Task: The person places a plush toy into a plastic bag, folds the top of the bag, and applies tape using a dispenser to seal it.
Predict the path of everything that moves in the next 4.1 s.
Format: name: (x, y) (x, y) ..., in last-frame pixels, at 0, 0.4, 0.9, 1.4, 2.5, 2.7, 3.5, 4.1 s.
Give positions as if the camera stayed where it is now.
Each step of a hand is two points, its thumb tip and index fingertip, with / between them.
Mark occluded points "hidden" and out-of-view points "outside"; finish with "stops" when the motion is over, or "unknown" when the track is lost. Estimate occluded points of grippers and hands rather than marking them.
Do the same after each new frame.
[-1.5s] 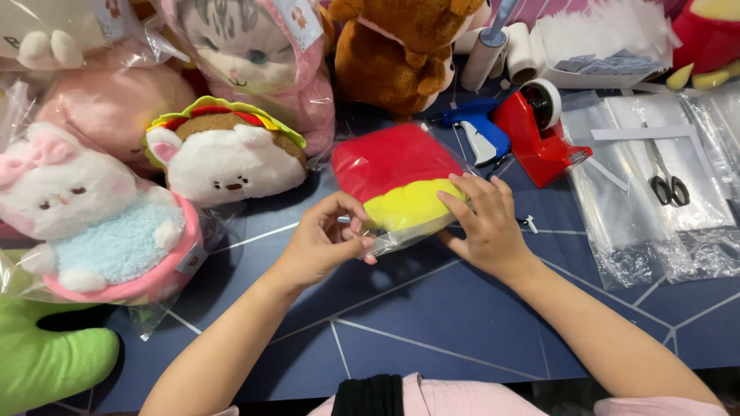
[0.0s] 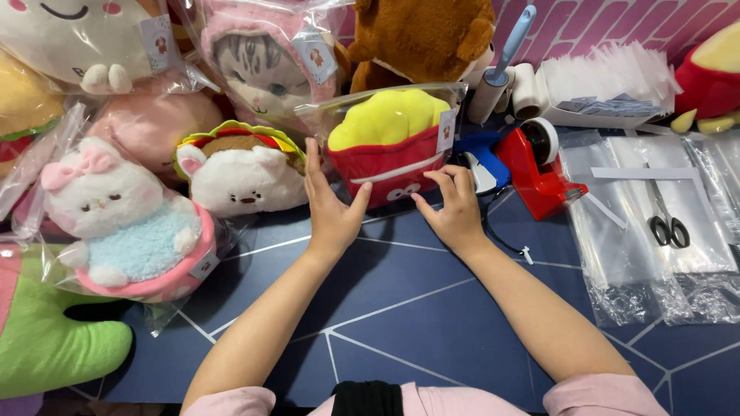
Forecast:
brown bear plush: (421, 40) (421, 40) (421, 40) (421, 40) (421, 40) (421, 40) (421, 40) (419, 17)
left hand: (366, 184)/(309, 140) (365, 192)/(360, 150) (376, 208)/(357, 157) (375, 214)/(362, 182) (377, 214)/(357, 177) (377, 214)/(355, 181) (337, 209)/(331, 185) (348, 208)/(336, 185)
right hand: (415, 193)/(426, 175) (414, 193)/(415, 171) (412, 194)/(410, 167) (414, 189)/(417, 177) (416, 189)/(430, 176) (416, 190)/(427, 180) (504, 44)/(491, 66) outside/(511, 6)

